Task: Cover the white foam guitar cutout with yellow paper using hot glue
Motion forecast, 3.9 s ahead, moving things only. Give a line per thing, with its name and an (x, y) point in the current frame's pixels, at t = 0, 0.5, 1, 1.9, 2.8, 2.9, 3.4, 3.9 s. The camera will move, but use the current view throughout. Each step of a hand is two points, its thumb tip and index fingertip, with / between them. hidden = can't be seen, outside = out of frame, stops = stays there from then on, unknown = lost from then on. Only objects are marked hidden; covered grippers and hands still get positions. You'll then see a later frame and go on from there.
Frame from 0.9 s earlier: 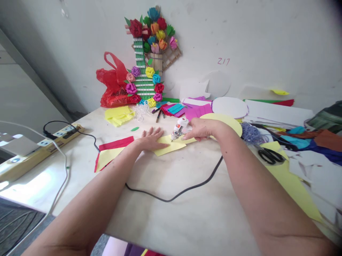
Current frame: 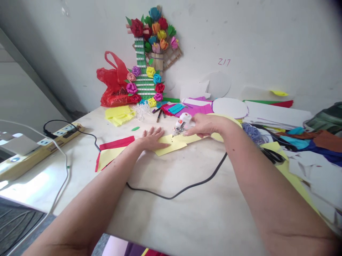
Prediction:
white hot glue gun: (183, 123) (186, 129) (186, 129) (184, 130) (184, 130) (184, 130) (181, 130) (188, 127)
right hand: (185, 137)/(189, 132) (189, 141)/(192, 138) (188, 142)/(191, 138) (186, 143)/(190, 138) (186, 143)/(193, 141) (186, 143)/(193, 141) (184, 143)/(192, 139) (190, 142)/(195, 139)

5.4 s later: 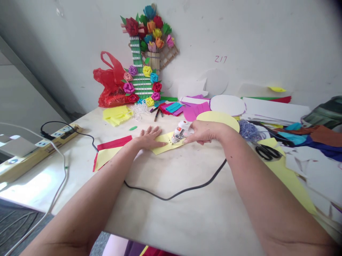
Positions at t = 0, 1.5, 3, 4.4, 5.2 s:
white hot glue gun: (182, 130) (191, 114) (188, 119) (184, 129) (179, 131)
right hand: (184, 144)/(189, 139) (189, 127)/(197, 127) (189, 132)/(193, 131) (186, 142)/(190, 140) (183, 144)/(187, 139)

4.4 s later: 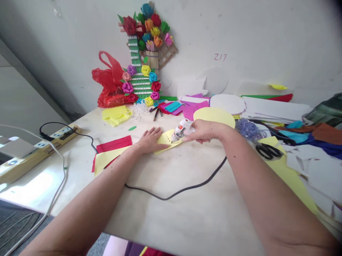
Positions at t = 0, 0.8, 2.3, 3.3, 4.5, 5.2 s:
white hot glue gun: (183, 129) (178, 131) (223, 117) (212, 120) (194, 118) (189, 127)
yellow paper-covered guitar cutout: (170, 140) hidden (158, 108) (177, 135) (180, 153) (178, 142)
right hand: (185, 141)/(190, 139) (182, 143)/(186, 138) (213, 126)/(217, 132) (199, 126)/(201, 127) (192, 128)/(200, 132) (189, 136)/(197, 136)

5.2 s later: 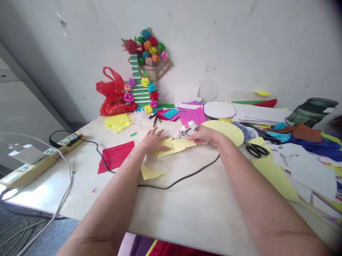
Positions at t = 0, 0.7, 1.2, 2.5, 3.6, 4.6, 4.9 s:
white hot glue gun: (185, 131) (185, 132) (181, 133) (195, 113) (185, 133) hidden hidden
yellow paper-covered guitar cutout: (176, 145) (176, 146) (175, 146) (176, 144) (158, 122) (178, 133) (176, 137)
left hand: (169, 149)/(168, 137) (169, 150)/(170, 137) (170, 150)/(170, 138) (171, 150)/(168, 137) (158, 129)/(156, 125) (174, 142)/(174, 136) (174, 133)/(171, 135)
right hand: (186, 139)/(192, 138) (183, 141)/(189, 139) (180, 143)/(186, 140) (190, 123)/(196, 126) (189, 139)/(190, 132) (182, 126)/(182, 125) (178, 129)/(178, 130)

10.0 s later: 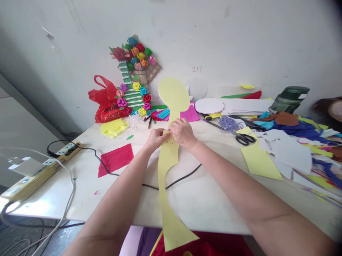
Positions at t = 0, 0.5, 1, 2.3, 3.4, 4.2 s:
right hand: (170, 129)/(169, 131) (171, 129)/(170, 130) (170, 130)/(169, 133) (171, 126)/(169, 126) (169, 130)/(170, 132) (175, 119)/(180, 122)

